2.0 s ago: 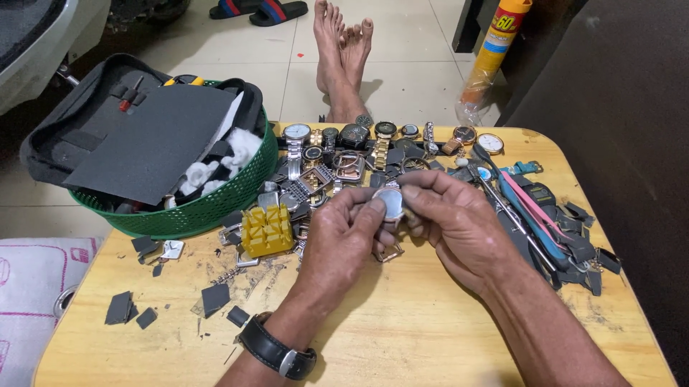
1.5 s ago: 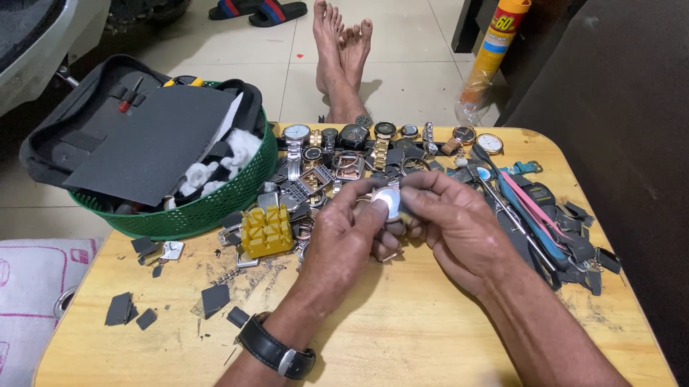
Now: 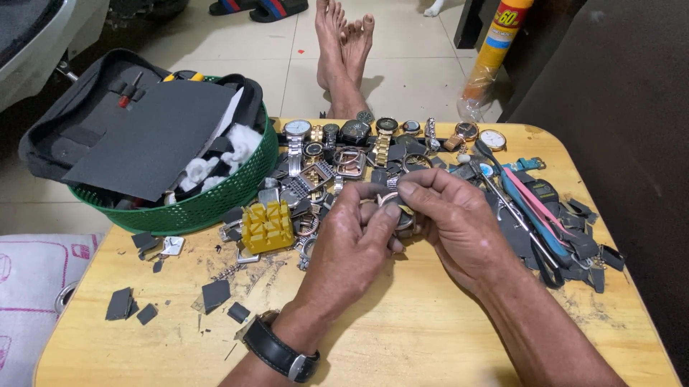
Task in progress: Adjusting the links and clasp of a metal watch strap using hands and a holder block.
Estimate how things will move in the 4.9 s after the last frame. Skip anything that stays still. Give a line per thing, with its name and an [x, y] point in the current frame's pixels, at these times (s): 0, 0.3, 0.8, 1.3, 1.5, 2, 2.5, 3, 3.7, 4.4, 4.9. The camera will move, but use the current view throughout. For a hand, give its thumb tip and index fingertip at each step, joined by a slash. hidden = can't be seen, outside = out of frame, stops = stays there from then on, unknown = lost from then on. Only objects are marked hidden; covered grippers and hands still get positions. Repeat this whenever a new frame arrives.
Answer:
left hand: [389, 208]/[385, 191] [393, 210]/[390, 195] [381, 205]/[385, 192] [379, 203]/[385, 191] [386, 208]/[388, 192] [381, 201]/[385, 191] [380, 202]/[384, 190] [377, 203]/[376, 179] [387, 209]/[388, 192] [376, 200]/[374, 189] [386, 208]/[390, 193]

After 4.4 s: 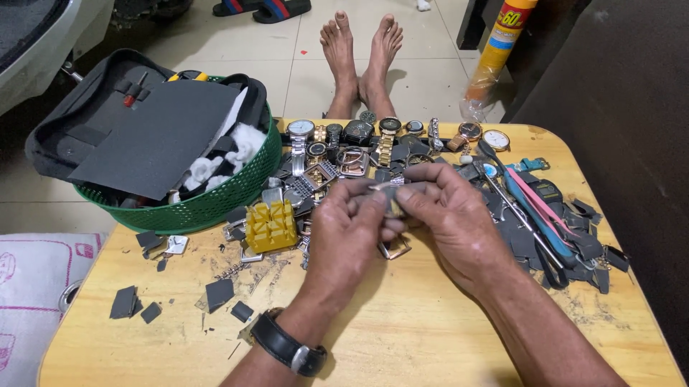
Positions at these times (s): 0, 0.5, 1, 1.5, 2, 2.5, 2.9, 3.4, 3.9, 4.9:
round metal watch case: [390, 201] [406, 211] [389, 195] [405, 205] [388, 195] [397, 200] [397, 203] [391, 202] [401, 210] [408, 213]
small folded sandpaper piece: [396, 204] [405, 196] [398, 199] [408, 192] [398, 199] [405, 193] [402, 195] [397, 199] [405, 194] [407, 191]
left hand: [378, 197]/[376, 186] [388, 205]/[392, 190] [377, 193]/[376, 182] [389, 204]/[393, 187] [378, 194]/[380, 184] [386, 200]/[382, 191] [383, 198]/[384, 190] [375, 194]/[382, 187] [388, 200]/[395, 194] [398, 207]/[404, 197]
right hand: [401, 188]/[405, 172] [415, 180]/[418, 174] [402, 183]/[404, 172] [413, 178]/[418, 172] [403, 184]/[407, 170] [411, 178]/[417, 168] [405, 183]/[409, 173] [399, 189]/[406, 178] [410, 182]/[412, 176] [413, 179]/[418, 175]

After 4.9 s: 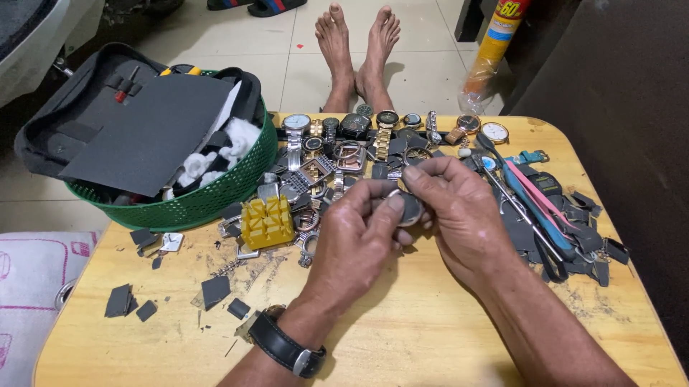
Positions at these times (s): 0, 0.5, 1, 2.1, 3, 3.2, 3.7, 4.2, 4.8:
round metal watch case: [406, 207] [391, 194] [404, 205] [399, 203] [401, 203] [399, 202] [410, 209] [409, 213] [402, 204]
left hand: [395, 201]/[402, 191] [376, 188]/[384, 188] [397, 201]/[400, 198] [380, 192]/[391, 185] [384, 194]/[388, 184] [385, 195]/[390, 181] [393, 201]/[399, 187] [400, 211]/[394, 189] [394, 204]/[386, 177]

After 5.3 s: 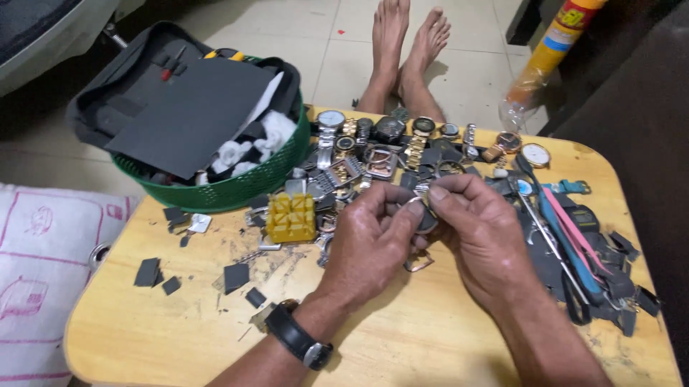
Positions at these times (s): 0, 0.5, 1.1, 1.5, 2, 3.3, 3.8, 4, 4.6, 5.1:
round metal watch case: [422, 216] [407, 197] [412, 207] [406, 203] [417, 214] [407, 206] [403, 195] [405, 200] [403, 197] [412, 206]
small folded sandpaper piece: [427, 199] [417, 190] [411, 183] [411, 191] [413, 194] [419, 196] [420, 200] [424, 192] [435, 183] [427, 188]
left hand: [413, 207]/[414, 199] [396, 189]/[398, 183] [398, 198]/[400, 184] [395, 196]/[396, 186] [405, 206]/[402, 194] [394, 200]/[393, 187] [396, 198]/[395, 176] [394, 196]/[399, 179] [403, 203]/[402, 175] [402, 204]/[405, 179]
right hand: [433, 194]/[434, 182] [421, 176]/[422, 163] [417, 175]/[420, 169] [414, 177]/[420, 168] [421, 179]/[423, 171] [428, 180]/[428, 184] [428, 186]/[426, 182] [434, 179]/[435, 176] [436, 194]/[441, 168] [435, 189]/[434, 166]

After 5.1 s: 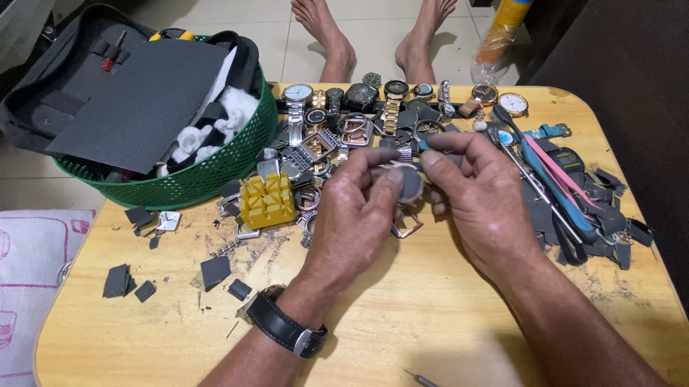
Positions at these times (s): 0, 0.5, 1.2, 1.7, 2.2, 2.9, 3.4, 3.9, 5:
round metal watch case: [406, 183] [411, 196] [412, 195] [409, 192] [407, 187] [397, 185] [406, 196] [403, 192] [405, 188]
small folded sandpaper piece: [422, 163] [413, 171] [415, 169] [414, 172] [412, 173] [409, 177] [409, 178] [409, 175] [406, 173]
left hand: [396, 180]/[398, 154] [407, 188]/[413, 170] [406, 192]/[407, 171] [403, 188]/[403, 167] [399, 185]/[400, 163] [387, 173]/[398, 158] [397, 183]/[409, 176] [393, 179]/[395, 160] [395, 173]/[393, 153]
right hand: [431, 163]/[430, 140] [419, 172]/[415, 159] [422, 169]/[418, 157] [423, 170]/[417, 159] [419, 174]/[413, 166] [413, 180]/[408, 172] [413, 179]/[407, 166] [414, 178]/[408, 166] [414, 171]/[407, 158]

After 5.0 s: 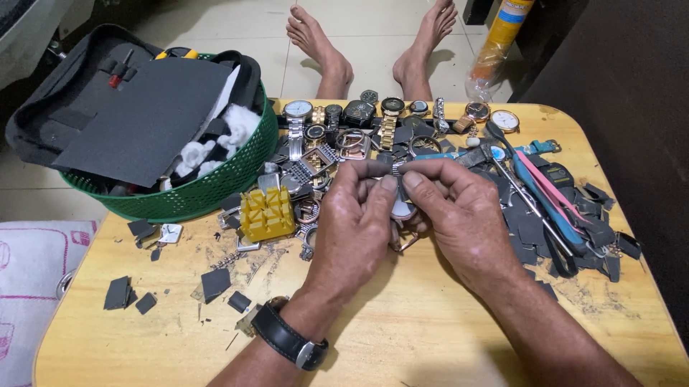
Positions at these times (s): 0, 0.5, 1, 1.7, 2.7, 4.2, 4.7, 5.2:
round metal watch case: [402, 203] [408, 197] [395, 194] [405, 195] [407, 196] [396, 189] [394, 186] [411, 196]
small folded sandpaper piece: [403, 188] [416, 181] [409, 189] [419, 187] [421, 191] [407, 192] [406, 188] [415, 182]
left hand: [392, 188]/[390, 169] [398, 194]/[401, 184] [385, 185]/[388, 177] [398, 198]/[396, 181] [395, 198]/[392, 171] [390, 188]/[386, 168] [384, 183]/[384, 164] [404, 196]/[405, 185]
right hand: [410, 187]/[403, 174] [424, 178]/[422, 157] [416, 185]/[415, 159] [426, 182]/[421, 160] [427, 181]/[422, 161] [417, 187]/[416, 158] [416, 183]/[415, 163] [425, 177]/[429, 163]

